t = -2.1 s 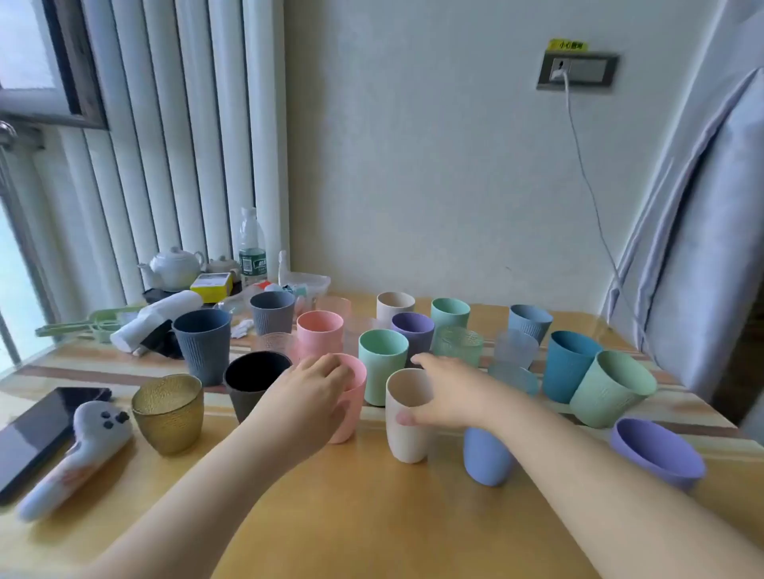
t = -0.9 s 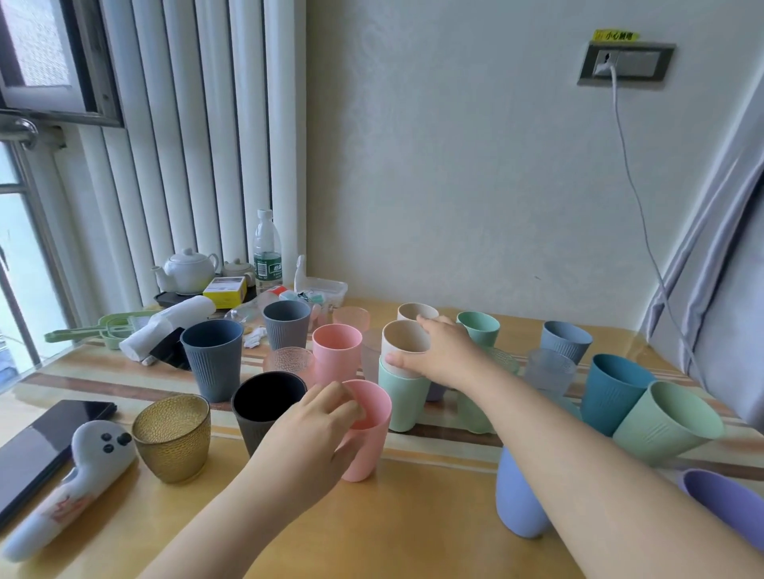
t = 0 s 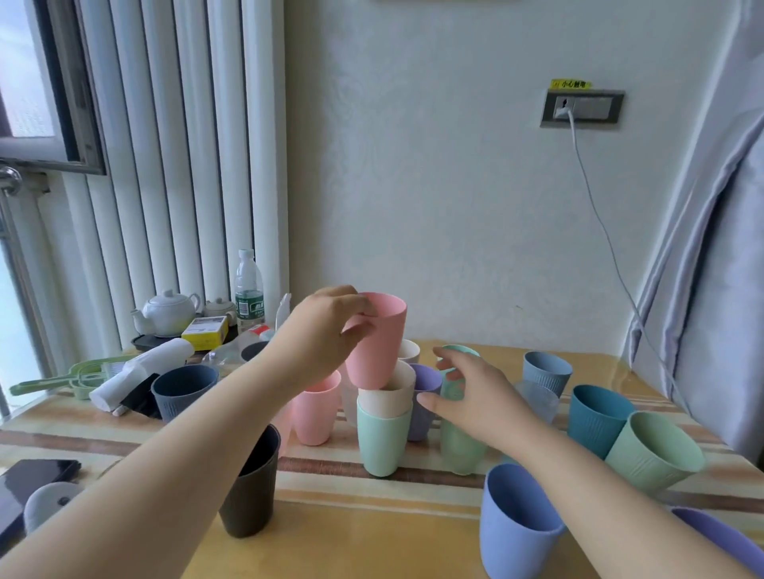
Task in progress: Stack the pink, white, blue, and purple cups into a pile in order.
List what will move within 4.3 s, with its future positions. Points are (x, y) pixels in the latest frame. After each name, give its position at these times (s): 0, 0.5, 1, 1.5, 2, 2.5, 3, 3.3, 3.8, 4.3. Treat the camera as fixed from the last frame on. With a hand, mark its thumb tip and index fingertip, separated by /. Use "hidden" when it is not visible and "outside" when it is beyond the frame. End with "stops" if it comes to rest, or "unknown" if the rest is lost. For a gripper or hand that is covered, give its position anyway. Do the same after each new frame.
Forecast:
pink plastic cup: (376, 340) (392, 359) (395, 363) (396, 366) (389, 377) stops
periwinkle blue plastic cup: (518, 523) (518, 523) (518, 523) (496, 478) (396, 313) (392, 330) (387, 332) (389, 331) (395, 338) (395, 338)
purple plastic cup: (721, 535) (721, 535) (721, 535) (721, 535) (721, 535) (721, 535) (721, 535) (721, 535) (721, 535) (687, 574)
left hand: (370, 320)/(377, 309) (384, 349)/(391, 342) (382, 363)/(385, 362) (382, 372)/(393, 350) (392, 391)/(354, 348) (400, 371)/(382, 344) (390, 373)/(371, 340) (392, 370)/(369, 336) (418, 428)/(412, 374) (652, 577)/(639, 507)
right hand: (413, 392)/(430, 343) (416, 401)/(428, 348) (450, 471)/(457, 399) (488, 489)/(481, 403) (382, 308)/(407, 255) (375, 338)/(394, 289) (371, 343)/(392, 293) (371, 344)/(402, 289) (452, 411)/(472, 345) (692, 568)/(687, 477)

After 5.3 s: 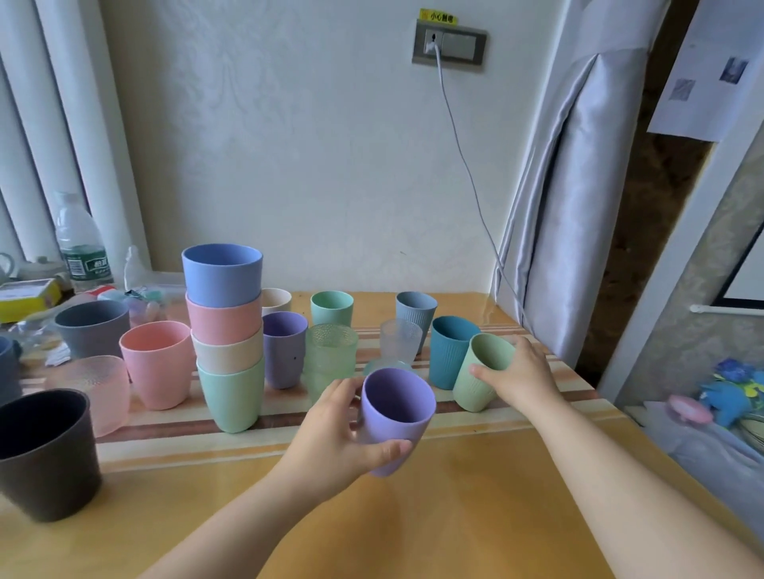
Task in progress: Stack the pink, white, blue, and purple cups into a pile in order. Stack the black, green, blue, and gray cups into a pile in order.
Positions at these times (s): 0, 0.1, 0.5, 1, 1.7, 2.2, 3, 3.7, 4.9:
purple plastic cup: (395, 417) (380, 412) (323, 383) (53, 228) (211, 221) (219, 231) stops
light green ribbed cup: (482, 371) (483, 373) (419, 317) (297, 357) (287, 392) (282, 395) (273, 408) (256, 406) (261, 414)
black ribbed cup: (45, 454) (45, 454) (45, 454) (45, 454) (45, 454) (45, 454) (45, 454) (35, 452) (132, 452)
left hand: (411, 446)/(385, 381) (399, 440)/(373, 378) (347, 409)/(322, 340) (91, 232)/(90, 196) (228, 233)/(206, 214) (201, 271)/(137, 209) (122, 446)/(112, 406) (8, 470)/outside (152, 474)/(104, 405)
right hand: (467, 366)/(504, 337) (469, 367)/(506, 330) (399, 304)/(452, 233) (274, 324)/(324, 260) (268, 379)/(310, 303) (264, 386)/(304, 317) (256, 412)/(290, 344) (49, 497)/(81, 392) (265, 417)/(287, 418)

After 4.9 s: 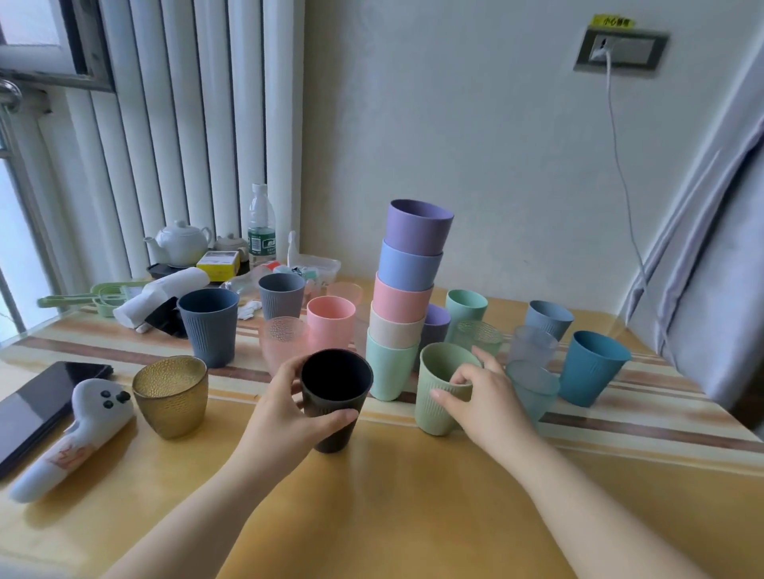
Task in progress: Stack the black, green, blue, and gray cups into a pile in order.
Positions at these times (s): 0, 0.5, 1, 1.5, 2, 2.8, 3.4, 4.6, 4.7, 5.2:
light green ribbed cup: (443, 387) (488, 336) (496, 386) (499, 370) (496, 371) (445, 386) (365, 393) (267, 398) (285, 394) (320, 385)
black ribbed cup: (334, 396) (421, 413) (481, 444) (486, 422) (478, 423) (449, 436) (358, 430) (272, 440) (288, 435) (319, 422)
teal ribbed cup: (591, 368) (591, 368) (591, 368) (594, 365) (621, 337) (473, 363) (371, 361) (271, 365) (289, 365) (321, 371)
dark blue ribbed cup: (210, 327) (210, 327) (210, 327) (210, 327) (210, 327) (210, 327) (210, 327) (280, 246) (297, 278) (322, 339)
left hand: (355, 417)/(323, 355) (447, 437)/(419, 366) (511, 443)/(482, 375) (521, 424)/(484, 363) (515, 423)/(481, 362) (485, 428)/(457, 357) (384, 420)/(359, 352) (286, 427)/(258, 361) (304, 420)/(272, 356) (337, 410)/(309, 349)
right hand: (431, 392)/(452, 396) (486, 345)/(516, 341) (497, 409)/(512, 337) (578, 372)/(601, 355) (599, 336)/(646, 318) (459, 396)/(478, 321) (387, 354)/(398, 313) (311, 230)/(301, 223) (326, 256)/(315, 249) (364, 358)/(343, 327)

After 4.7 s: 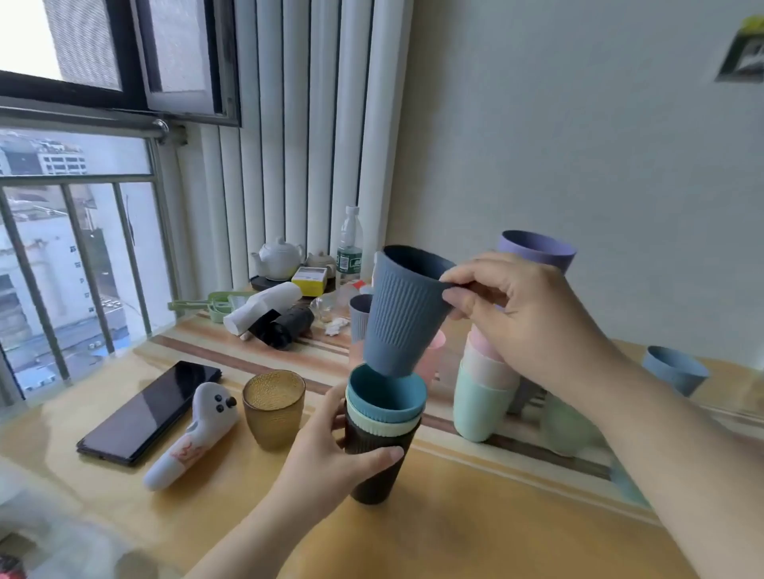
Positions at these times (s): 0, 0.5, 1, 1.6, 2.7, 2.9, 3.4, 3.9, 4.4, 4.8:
light green ribbed cup: (381, 425) (415, 420) (388, 410) stops
black ribbed cup: (376, 466) (409, 458) (386, 442) stops
teal ribbed cup: (386, 395) (420, 407) (392, 399) stops
dark blue ribbed cup: (406, 310) (420, 372) (392, 369) stops
gray-blue ribbed cup: (673, 370) (673, 370) (673, 370) (673, 370) (673, 370) (673, 370) (673, 370) (673, 370) (672, 380) (702, 381)
translucent blue glass cup: (627, 480) (627, 480) (648, 462) (657, 342) (604, 370) (604, 370) (604, 370) (604, 370) (600, 376) (639, 380)
clear textured glass cup: (661, 406) (661, 406) (661, 406) (661, 406) (661, 406) (651, 409) (671, 304) (615, 339) (612, 343) (653, 347)
translucent green glass cups: (568, 427) (568, 427) (568, 427) (568, 427) (568, 427) (568, 427) (617, 404) (612, 402) (602, 402) (632, 407)
left hand: (402, 458)/(372, 385) (436, 453)/(409, 383) (418, 438)/(379, 373) (586, 492)/(583, 439) (556, 493)/(558, 455) (593, 477)/(597, 420) (615, 424)/(573, 370) (601, 402)/(586, 367) (614, 431)/(582, 386) (650, 440)/(622, 400)
right hand: (445, 293)/(433, 285) (474, 403)/(452, 367) (619, 455)/(681, 407) (632, 340)/(702, 292) (667, 434)/(679, 397) (661, 428)/(652, 409) (689, 309)/(684, 313) (621, 347)/(602, 333) (648, 383)/(714, 357) (678, 373)/(748, 353)

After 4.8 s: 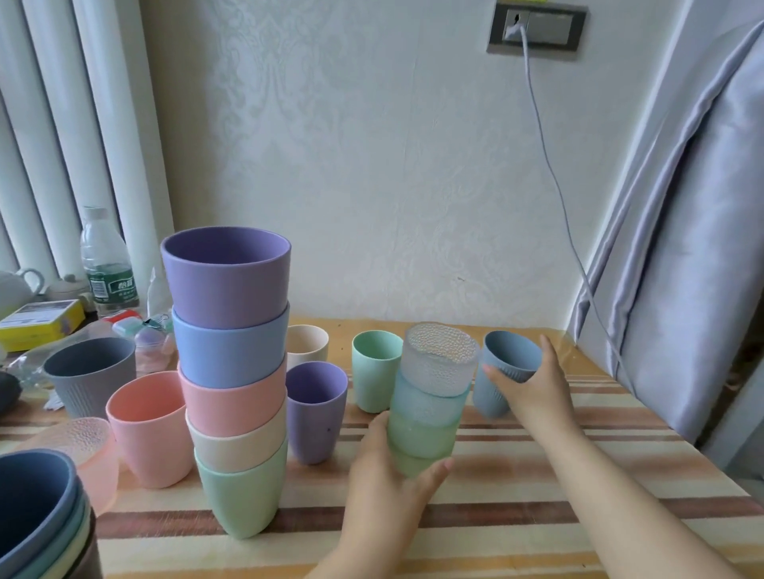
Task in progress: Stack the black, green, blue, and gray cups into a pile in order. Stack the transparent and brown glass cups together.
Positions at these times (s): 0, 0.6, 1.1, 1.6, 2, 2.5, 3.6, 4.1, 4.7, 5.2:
gray-blue ribbed cup: (505, 371) (531, 422) (472, 445) outside outside outside outside stops
translucent blue glass cup: (430, 401) (468, 354) stops
clear textured glass cup: (438, 357) (480, 320) (473, 324) stops
translucent green glass cups: (420, 443) (461, 385) (456, 400) stops
left hand: (453, 469)/(419, 426) (489, 405)/(450, 379) (428, 512)/(408, 457) outside outside outside outside outside outside outside
right hand: (484, 366)/(541, 331) (511, 427)/(540, 379) (452, 452)/(481, 388) outside/(304, 470) outside/(86, 364) outside outside/(17, 443) outside/(3, 482) outside/(55, 487) outside/(290, 569)

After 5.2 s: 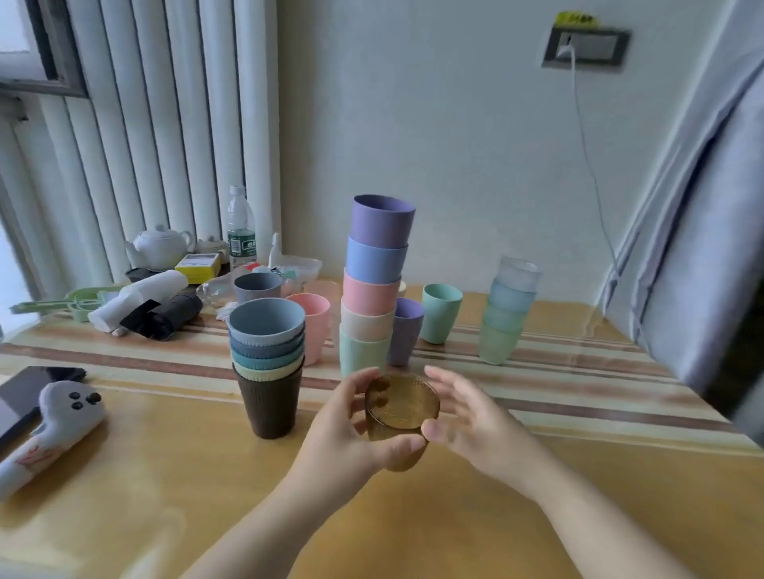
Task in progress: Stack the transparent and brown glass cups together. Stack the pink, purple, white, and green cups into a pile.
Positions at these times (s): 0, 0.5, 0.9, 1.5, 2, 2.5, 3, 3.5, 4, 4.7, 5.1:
light green ribbed cup: (267, 372) (267, 372) (267, 372) (267, 372) (267, 372) (267, 372) (272, 375) (272, 376) (193, 328) (182, 323) (182, 323)
black ribbed cup: (271, 406) (271, 406) (271, 406) (271, 406) (271, 406) (271, 406) (272, 406) (273, 408) (198, 361) (188, 354) (188, 354)
teal ribbed cup: (267, 361) (267, 361) (267, 361) (267, 361) (267, 361) (267, 361) (271, 363) (272, 365) (193, 317) (182, 313) (182, 313)
dark blue ribbed cup: (266, 349) (266, 349) (266, 349) (266, 349) (266, 349) (266, 349) (269, 350) (272, 352) (192, 305) (181, 302) (181, 302)
gray-blue ribbed cup: (266, 321) (266, 321) (266, 321) (266, 321) (266, 321) (266, 321) (267, 322) (271, 323) (191, 280) (180, 281) (180, 281)
amber brown glass cup: (400, 417) (462, 388) (490, 349) (534, 242) (526, 256) stops
translucent pink glass cup: (228, 339) (228, 339) (228, 339) (228, 339) (228, 339) (228, 339) (228, 339) (228, 339) (228, 339) (245, 337) (301, 371)
left hand: (430, 451)/(390, 375) (478, 419)/(442, 356) (428, 414)/(416, 377) (483, 353)/(482, 329) (474, 362)/(471, 339) (386, 430)/(386, 401) (269, 397)/(230, 363) (290, 389)/(260, 334) (215, 337)/(181, 300) (186, 362)/(148, 341) (263, 390)/(256, 368)
right hand: (419, 432)/(419, 365) (444, 419)/(459, 375) (472, 361)/(496, 337) (516, 244)/(539, 228) (509, 263)/(536, 251) (424, 366)/(430, 333) (269, 396)/(285, 342) (286, 396)/(292, 340) (266, 386)/(277, 339) (262, 347)/(258, 346) (320, 383)/(314, 384)

